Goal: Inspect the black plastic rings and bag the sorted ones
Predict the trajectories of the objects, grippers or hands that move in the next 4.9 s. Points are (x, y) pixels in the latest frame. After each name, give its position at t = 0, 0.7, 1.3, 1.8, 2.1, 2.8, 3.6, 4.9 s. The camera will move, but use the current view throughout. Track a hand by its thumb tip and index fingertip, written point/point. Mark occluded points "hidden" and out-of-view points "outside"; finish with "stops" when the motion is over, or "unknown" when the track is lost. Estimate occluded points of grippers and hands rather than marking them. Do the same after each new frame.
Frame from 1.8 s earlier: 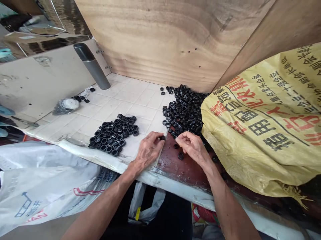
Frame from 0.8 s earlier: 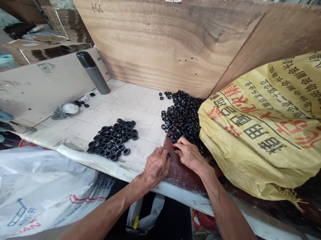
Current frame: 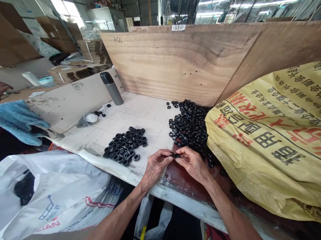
black plastic ring: (175, 155) (174, 156) (172, 157) (172, 156) (173, 156) (173, 156) (173, 155) (167, 153)
left hand: (173, 158)/(172, 156) (175, 160)/(172, 155) (174, 160)/(171, 156) (173, 160)/(172, 155) (174, 161)/(172, 155) (174, 160)/(172, 155) (173, 159)/(171, 154) (166, 158)/(167, 154)
right hand: (177, 158)/(176, 154) (177, 158)/(176, 153) (176, 158)/(174, 158) (176, 156)/(174, 154) (175, 156)/(176, 157) (175, 157)/(175, 155) (176, 157)/(174, 152) (182, 157)/(182, 156)

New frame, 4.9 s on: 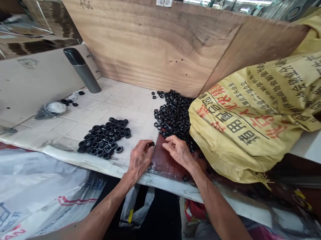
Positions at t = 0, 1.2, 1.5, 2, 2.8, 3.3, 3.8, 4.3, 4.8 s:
black plastic ring: (151, 144) (130, 144) stops
black plastic ring: hidden hidden hidden (171, 140) (164, 145) (161, 147) (160, 146) stops
left hand: (150, 148)/(152, 144) (158, 127)/(161, 118) (163, 116)/(164, 113) (162, 134)/(165, 132) (161, 153)/(161, 150) (160, 153)/(160, 146) (159, 150)/(159, 145) (159, 151)/(159, 146) (158, 148)/(158, 143)
right hand: (166, 146)/(166, 145) (170, 148)/(168, 143) (161, 147)/(158, 141) (170, 142)/(170, 140) (167, 147)/(166, 144) (164, 148)/(161, 145) (163, 147)/(161, 141) (162, 146)/(162, 152) (162, 146)/(165, 153)

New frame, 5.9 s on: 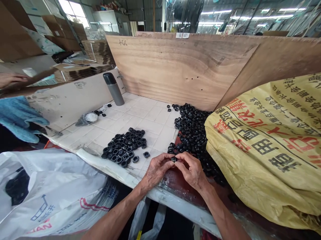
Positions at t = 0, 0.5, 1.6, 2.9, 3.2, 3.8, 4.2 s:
black plastic ring: (174, 159) (167, 167) hidden hidden hidden hidden hidden
black plastic ring: hidden hidden (164, 153) (162, 156) (164, 155) (166, 150) (171, 153)
left hand: (174, 162)/(175, 157) (163, 168)/(169, 163) (165, 155)/(165, 153) (166, 156)/(167, 153) (168, 156)/(168, 153) (164, 150)/(166, 147) (169, 155)/(169, 150)
right hand: (177, 162)/(176, 160) (171, 167)/(176, 172) (184, 159)/(180, 157) (198, 193)/(199, 201) (182, 160)/(179, 158) (181, 149)/(180, 144) (174, 156)/(173, 153)

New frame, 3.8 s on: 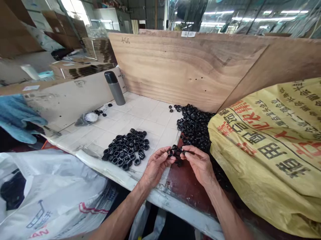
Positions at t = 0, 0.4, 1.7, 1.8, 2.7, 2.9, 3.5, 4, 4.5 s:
black plastic ring: (170, 153) (176, 157) (175, 156) (175, 157) (176, 156) (176, 158) (176, 158) (173, 159) hidden
left hand: (168, 154)/(170, 150) (174, 159)/(173, 154) (175, 159)/(175, 154) (176, 160)/(176, 154) (176, 160)/(176, 155) (176, 160)/(176, 155) (176, 160)/(176, 156) (174, 162)/(175, 156) (162, 162)/(167, 158)
right hand: (186, 153)/(185, 147) (179, 160)/(177, 157) (179, 161)/(178, 163) (179, 161)/(178, 161) (180, 160)/(178, 157) (180, 159)/(178, 161) (178, 162)/(177, 159) (176, 159)/(176, 160) (182, 167)/(180, 162)

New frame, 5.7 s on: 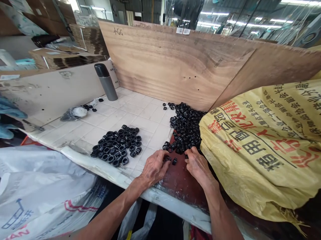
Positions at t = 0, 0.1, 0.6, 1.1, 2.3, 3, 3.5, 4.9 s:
black plastic ring: (167, 159) (167, 158) (165, 151) (170, 154) (167, 152) stops
left hand: (167, 162)/(169, 156) (167, 161)/(169, 153) (164, 152)/(165, 149) (170, 159)/(168, 150) (166, 154)/(164, 155) (169, 158)/(169, 152) (169, 158)/(168, 152) (168, 155)/(167, 151)
right hand: (188, 160)/(184, 156) (186, 158)/(184, 156) (176, 154)/(176, 149) (174, 152)/(173, 148) (170, 156)/(172, 153) (171, 155)/(171, 154) (171, 155)/(172, 153) (173, 153)/(174, 163)

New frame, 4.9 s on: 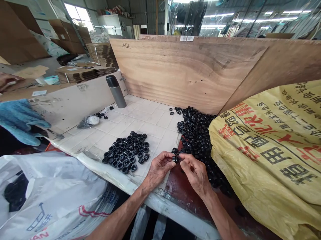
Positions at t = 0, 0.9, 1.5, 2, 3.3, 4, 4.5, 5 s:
black plastic ring: (176, 159) (171, 170) (162, 183) hidden hidden hidden hidden hidden
black plastic ring: hidden hidden (184, 176) (184, 175) (184, 164) (187, 164) (184, 164) (184, 165)
left hand: (177, 163)/(176, 158) (173, 177)/(171, 168) (157, 186)/(163, 181) (186, 180)/(184, 173) (184, 170)/(184, 166) (187, 171)/(188, 167) (184, 168)/(183, 163) (184, 169)/(185, 165)
right hand: (182, 161)/(184, 172) (172, 173)/(175, 175) (167, 189)/(167, 185) (207, 179)/(202, 172) (186, 165)/(184, 168) (189, 166)/(193, 176) (189, 166)/(187, 161) (187, 166)/(185, 165)

